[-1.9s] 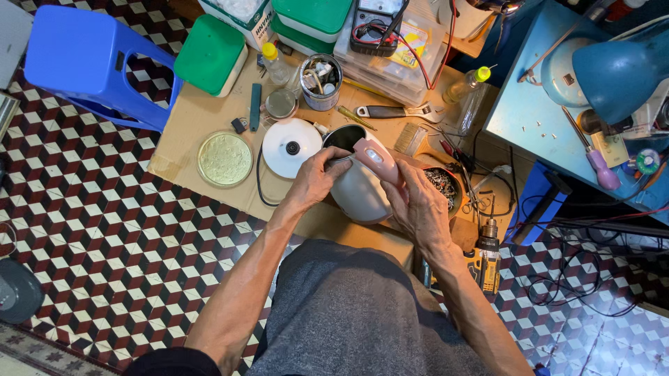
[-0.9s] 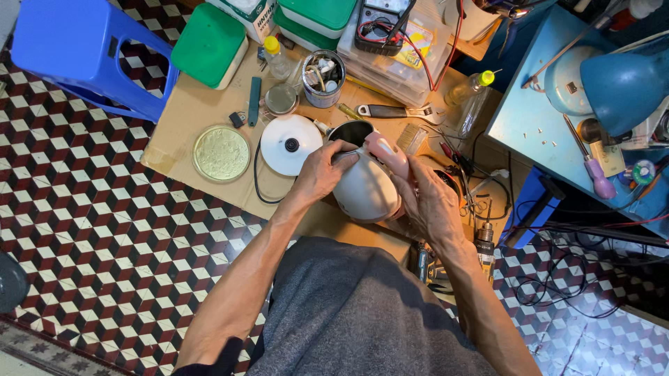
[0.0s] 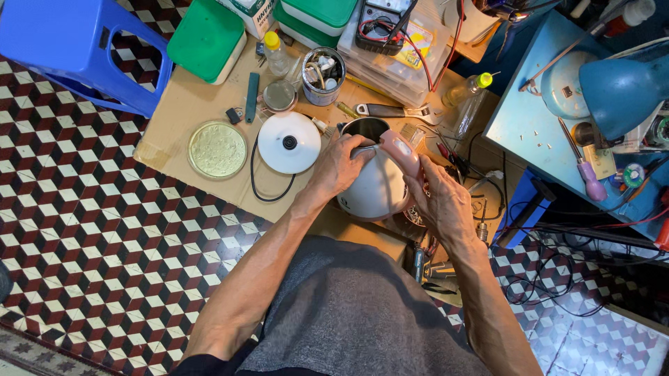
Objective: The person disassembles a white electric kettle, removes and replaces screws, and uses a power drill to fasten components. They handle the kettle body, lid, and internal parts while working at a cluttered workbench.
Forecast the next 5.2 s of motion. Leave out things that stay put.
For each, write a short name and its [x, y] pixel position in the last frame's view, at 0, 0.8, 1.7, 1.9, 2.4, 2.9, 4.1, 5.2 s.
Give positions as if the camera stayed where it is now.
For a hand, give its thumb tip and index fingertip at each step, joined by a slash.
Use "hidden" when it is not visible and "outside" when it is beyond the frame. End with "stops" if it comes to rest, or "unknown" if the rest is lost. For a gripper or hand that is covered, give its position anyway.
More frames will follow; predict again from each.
pink kettle handle cover: [403, 155] [385, 147] [430, 162] [431, 161] [432, 163] [429, 156] [397, 205] [389, 216]
small white kettle switch button: [400, 146] [382, 137] [427, 151] [430, 150] [431, 152] hidden [400, 208] [389, 217]
left hand: [373, 153]/[371, 144] [369, 154]/[363, 121] [413, 160]/[414, 143] [413, 160]/[414, 141] [413, 161]/[415, 143] [413, 158]/[417, 130] [377, 210]/[387, 184] [384, 210]/[375, 204]
right hand: [407, 179]/[421, 155] [389, 169]/[403, 147] [424, 181]/[424, 166] [428, 180]/[427, 167] [435, 162]/[439, 148] [434, 157]/[432, 145] [396, 220]/[409, 197] [383, 231]/[400, 208]

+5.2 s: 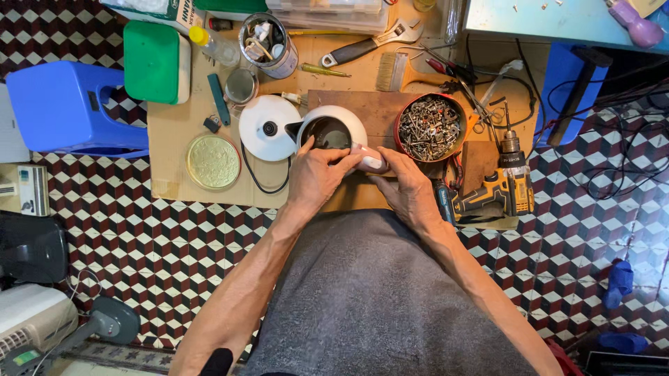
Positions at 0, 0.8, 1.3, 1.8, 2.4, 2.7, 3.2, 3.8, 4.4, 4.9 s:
white electric kettle body: [331, 136] [323, 135] [325, 134] [323, 149] [304, 117] [306, 107] [321, 117] [322, 122] [330, 129] [332, 124]
pink kettle handle cover: [372, 161] [364, 162] [367, 163] [348, 126] [330, 92] [326, 82] [310, 118] [311, 127] [336, 128] [340, 125]
small white kettle switch button: [372, 162] [365, 163] [368, 164] [334, 108] [314, 62] [311, 47] [262, 91] [263, 114] hidden hidden
left hand: [360, 157]/[353, 154] [346, 163]/[345, 154] [349, 156]/[349, 153] [310, 100]/[310, 109] [342, 154]/[336, 140] [340, 124]/[336, 128] [326, 125]/[331, 131] [334, 148]/[325, 144] [348, 141]/[348, 114] [346, 137]/[342, 109]
right hand: [373, 178]/[381, 148] [371, 176]/[372, 148] [375, 179]/[374, 152] [357, 159]/[360, 136] [329, 122]/[351, 118] [320, 98]/[340, 98] [365, 139]/[364, 148] [365, 141]/[365, 151] [370, 126]/[370, 122] [387, 117]/[382, 115]

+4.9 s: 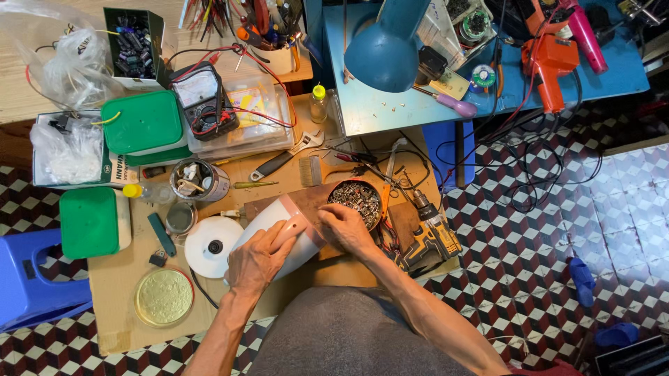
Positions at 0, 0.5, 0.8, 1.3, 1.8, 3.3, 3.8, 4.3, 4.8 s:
white electric kettle body: [277, 235] [284, 242] [286, 246] [280, 241] [276, 241] [278, 239] [276, 239] [278, 241] [264, 243]
pink kettle handle cover: [284, 234] [287, 240] [288, 245] [286, 244] [279, 238] [280, 238] [278, 237] [278, 244] [282, 249]
small silver screw: hidden hidden hidden [385, 150] [375, 165] hidden hidden hidden hidden
left hand: [292, 242]/[282, 220] [296, 247]/[287, 229] [299, 252]/[287, 232] [298, 247]/[285, 230] [287, 243]/[275, 226] [287, 246]/[275, 226] [286, 245]/[274, 225] [282, 261]/[271, 238] [319, 249]/[318, 243]
right hand: [322, 213]/[319, 211] [378, 122]/[385, 119] [372, 123]/[376, 122] [395, 151]/[392, 149] [388, 172]/[382, 167] [396, 98]/[399, 100] [398, 103]/[401, 96] [320, 235]/[317, 215] [323, 237]/[314, 237]

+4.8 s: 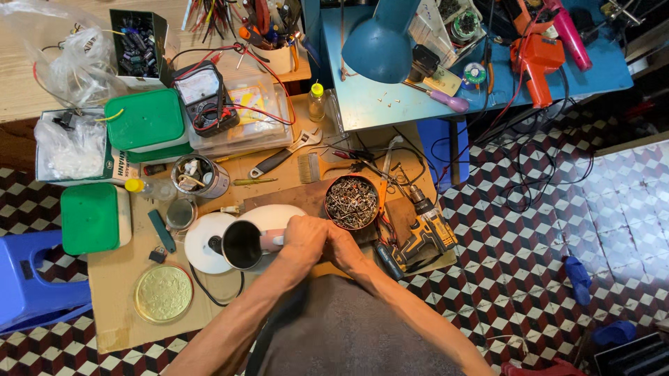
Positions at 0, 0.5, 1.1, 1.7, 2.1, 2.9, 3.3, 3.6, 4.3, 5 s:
white electric kettle body: [263, 236] [299, 239] [291, 240] [288, 234] [291, 231] [283, 244] [283, 244] [283, 244] [271, 245] [272, 241]
pink kettle handle cover: [280, 240] [328, 248] [319, 248] [341, 235] [376, 185] [366, 180] stops
small white kettle switch button: [278, 240] [329, 248] [318, 251] [321, 246] [320, 244] [315, 253] [315, 253] [315, 253] [306, 253] [309, 247]
left hand: [317, 241]/[316, 235] [317, 276]/[303, 206] [308, 265]/[297, 209] [305, 264]/[299, 206] [320, 258]/[294, 202] [345, 280]/[327, 271] [372, 257]/[365, 250] [392, 227]/[389, 218] [297, 264]/[290, 266] [302, 254]/[294, 262]
right hand: [321, 228]/[312, 229] [328, 253]/[324, 234] [334, 256]/[330, 234] [352, 251]/[354, 232] [370, 218]/[370, 218] [387, 95]/[386, 85] [398, 96]/[398, 97] [399, 221]/[396, 226] [317, 267]/[318, 249] [318, 260]/[322, 248]

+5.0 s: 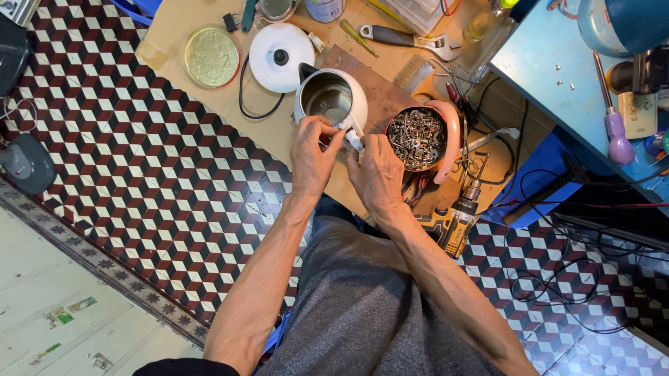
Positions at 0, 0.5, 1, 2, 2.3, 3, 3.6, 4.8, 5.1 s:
small white kettle switch button: [353, 139] [353, 139] [352, 137] [349, 143] [349, 144] [448, 105] [577, 55] [525, 70] [512, 74]
yellow and black cordless drill: [452, 227] [452, 227] [452, 227] [452, 227] [452, 227] [452, 227] [452, 227] [470, 245] [501, 281]
left hand: [344, 133]/[333, 132] [343, 133]/[332, 133] [343, 133]/[334, 131] [346, 149]/[345, 155] [347, 148]/[345, 155] [344, 150]/[344, 157] [357, 155]/[356, 161] [373, 196]/[378, 202] [368, 204]/[370, 208]
right hand: [352, 151]/[364, 145] [351, 150]/[366, 145] [353, 150]/[368, 140] [352, 158]/[360, 146] [355, 159]/[361, 146] [350, 152]/[354, 139] [561, 48]/[575, 45] [450, 232]/[447, 233] [471, 269]/[474, 269]

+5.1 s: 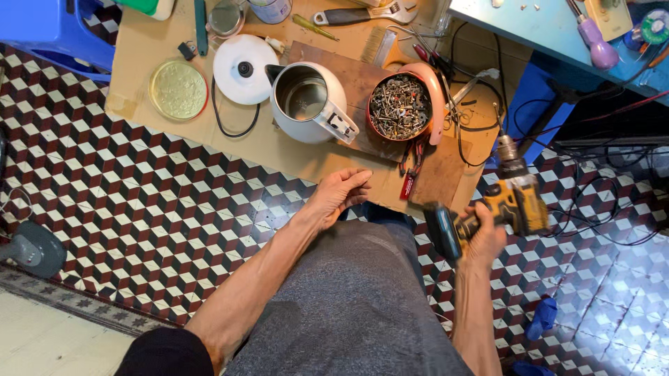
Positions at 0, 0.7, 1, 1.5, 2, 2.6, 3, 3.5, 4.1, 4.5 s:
white electric kettle body: [308, 102] [308, 102] [300, 91] stops
yellow and black cordless drill: [512, 204] [421, 187] [407, 175] [410, 168] [411, 167] [389, 188] [390, 168] [391, 171] [394, 171] [400, 172]
small silver screw: hidden [346, 126] [343, 118] [335, 117] [341, 119] hidden hidden hidden hidden hidden
left hand: [365, 172]/[368, 176] [337, 136]/[344, 133] [336, 129]/[340, 122] [335, 128]/[339, 123] [337, 128]/[341, 126] [339, 128]/[342, 128] stops
right hand: [482, 204]/[485, 204] [410, 197]/[425, 175] [397, 182]/[409, 149] [397, 180]/[406, 155] [398, 181]/[411, 152] [392, 206]/[402, 160] [384, 186]/[387, 161] [383, 190]/[387, 169] [384, 188]/[391, 163] [386, 193]/[393, 172]

